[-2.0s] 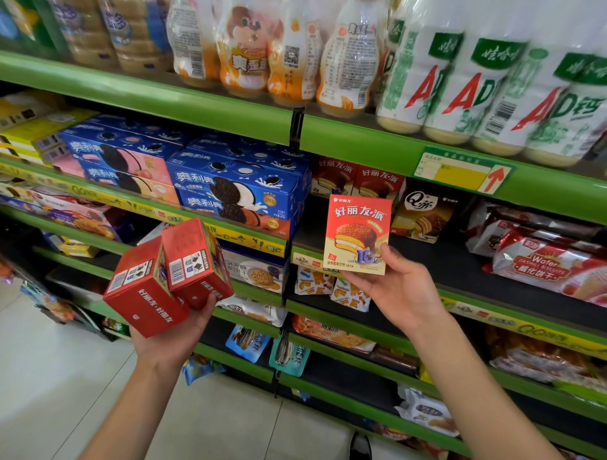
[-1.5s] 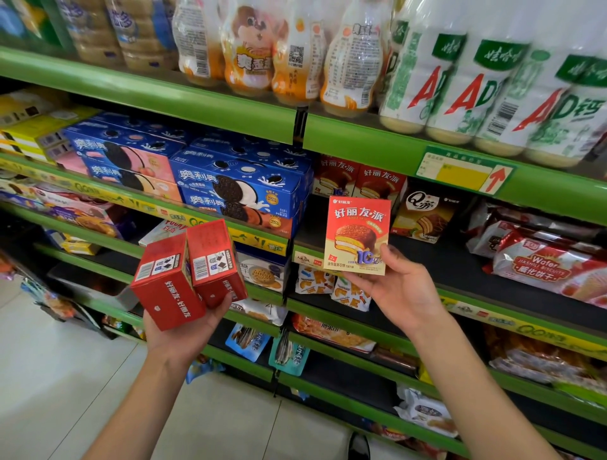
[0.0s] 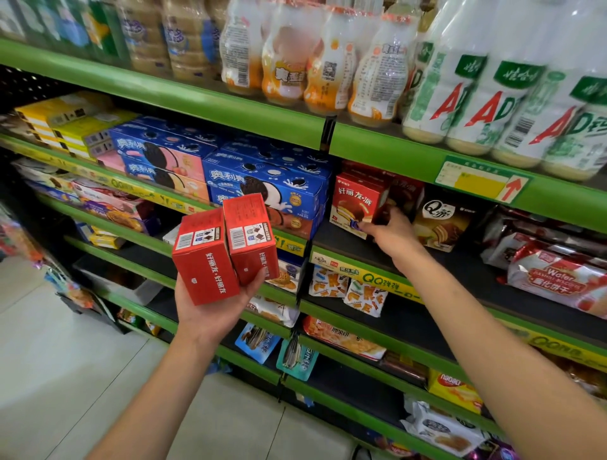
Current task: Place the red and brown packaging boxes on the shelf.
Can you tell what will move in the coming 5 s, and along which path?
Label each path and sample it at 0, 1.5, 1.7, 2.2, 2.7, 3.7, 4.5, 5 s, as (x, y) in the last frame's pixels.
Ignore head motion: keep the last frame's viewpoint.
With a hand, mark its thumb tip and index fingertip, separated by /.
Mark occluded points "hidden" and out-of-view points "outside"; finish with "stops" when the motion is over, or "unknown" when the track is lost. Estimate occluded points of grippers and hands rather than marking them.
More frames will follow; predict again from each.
red choco pie box: (357, 204) (357, 186) stops
red choco pie box: (250, 237) (324, 266) (333, 261) (345, 272) (360, 265) (367, 256) (353, 246) (350, 243)
red choco pie box: (204, 257) (278, 274) (272, 281) (239, 251) (290, 258) (298, 254) (289, 244) (286, 241)
left hand: (197, 250)/(236, 239) (263, 279)/(280, 278) (252, 280)/(270, 279) (242, 261)/(256, 254) (324, 286)/(316, 270) (332, 297)/(323, 264) (321, 285)/(310, 260) (317, 283)/(306, 255)
right hand: (357, 220)/(378, 204) (311, 248)/(313, 241) (337, 247)/(340, 246) (358, 255)/(349, 234) (359, 226)/(370, 223) (379, 269)/(383, 229) (371, 260)/(373, 225) (368, 257)/(372, 222)

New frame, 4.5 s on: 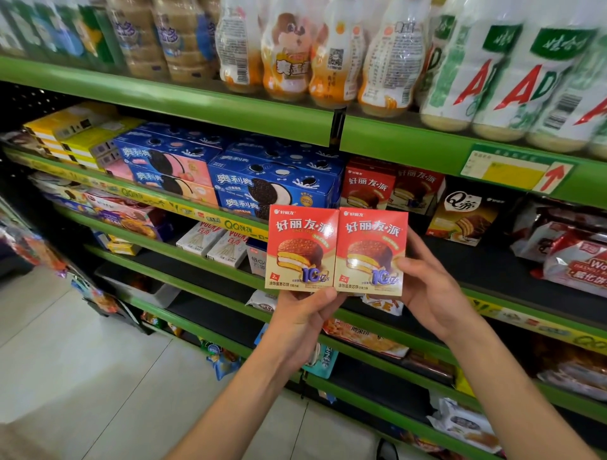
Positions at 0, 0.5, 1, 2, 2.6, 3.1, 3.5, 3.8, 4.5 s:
red choco pie box: (371, 251) (368, 249) (368, 248) (378, 219) (360, 206) (367, 206) stops
red choco pie box: (302, 248) (298, 245) (299, 245) (294, 251) (326, 254) (409, 256) (419, 229) (431, 231) (421, 208)
left hand: (338, 291)/(325, 263) (334, 289)/(321, 259) (334, 289)/(322, 261) (323, 290)/(319, 263) (352, 299)/(347, 271) (428, 311)/(425, 289) (385, 215)/(391, 215) (409, 234)/(429, 202) (431, 215)/(444, 191)
right hand: (391, 261)/(391, 223) (387, 259)/(389, 220) (387, 256)/(390, 217) (383, 237)/(403, 201) (376, 221)/(384, 219) (417, 269)/(425, 231) (424, 236)/(444, 207) (465, 233)/(471, 201) (492, 225)/(502, 191)

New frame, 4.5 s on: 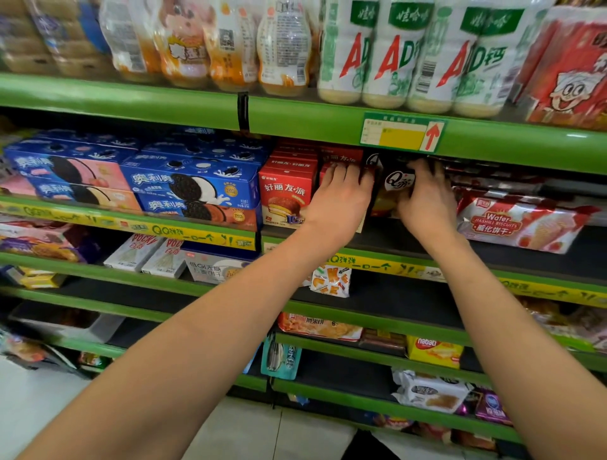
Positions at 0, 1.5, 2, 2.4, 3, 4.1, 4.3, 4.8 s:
left hand: (349, 189)/(359, 168) (296, 198)/(308, 156) (295, 197)/(308, 156) (301, 199)/(315, 167) (115, 457)/(118, 449) outside outside outside
right hand: (407, 195)/(410, 164) (350, 193)/(364, 156) (350, 195)/(363, 158) (354, 195)/(369, 156) (168, 398)/(162, 392) outside outside outside

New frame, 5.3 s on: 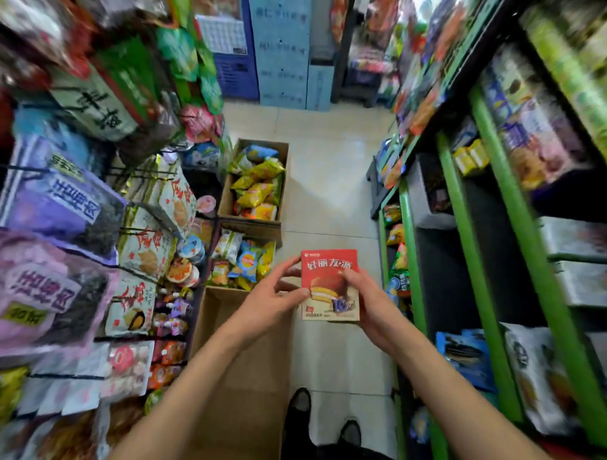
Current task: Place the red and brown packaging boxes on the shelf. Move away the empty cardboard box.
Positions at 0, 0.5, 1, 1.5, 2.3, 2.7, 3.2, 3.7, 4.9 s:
red choco pie box: (330, 285) (416, 301) (485, 328) (599, 392) hidden hidden outside hidden hidden
left hand: (311, 292)/(306, 255) (381, 286)/(382, 242) (438, 295)/(444, 250) (518, 330)/(550, 291) unknown
right hand: (341, 275)/(329, 268) (430, 272)/(397, 272) (506, 299)/(442, 291) (586, 362)/(562, 319) unknown

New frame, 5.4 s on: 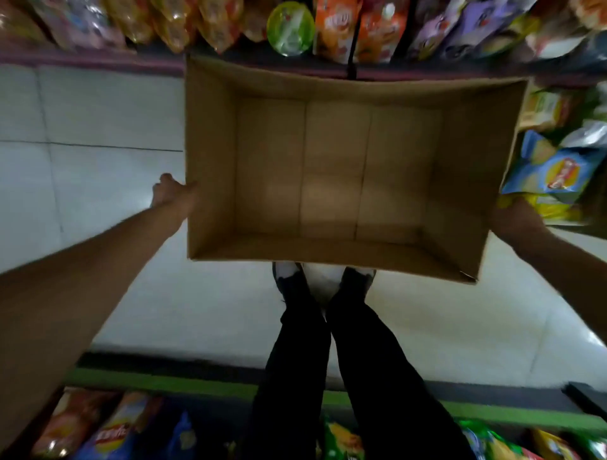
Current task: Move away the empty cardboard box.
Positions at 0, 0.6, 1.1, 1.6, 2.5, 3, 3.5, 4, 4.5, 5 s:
open brown cardboard box: (341, 171) (253, 235) hidden hidden hidden hidden hidden hidden hidden hidden
left hand: (200, 182)/(172, 179) (139, 225)/(137, 246) outside outside unknown
right hand: (474, 206)/(496, 208) (505, 221)/(515, 240) (457, 249)/(463, 252) unknown

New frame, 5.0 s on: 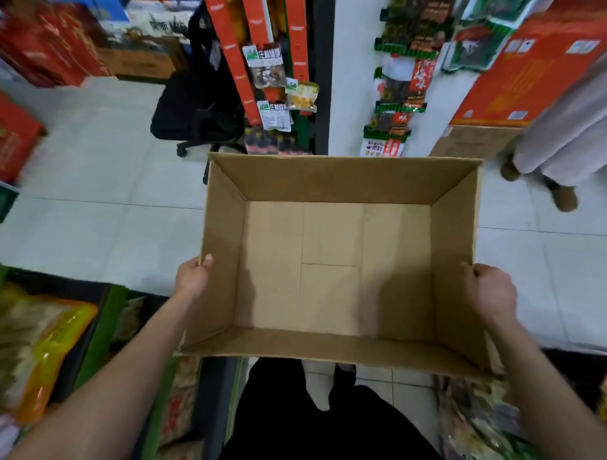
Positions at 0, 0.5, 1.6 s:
open brown cardboard box: (337, 264) (286, 202) (290, 209)
left hand: (210, 256)/(208, 260) (205, 199)/(205, 208) (232, 216)/(232, 213)
right hand: (466, 263)/(469, 290) (370, 209)/(367, 216) (342, 221)/(344, 215)

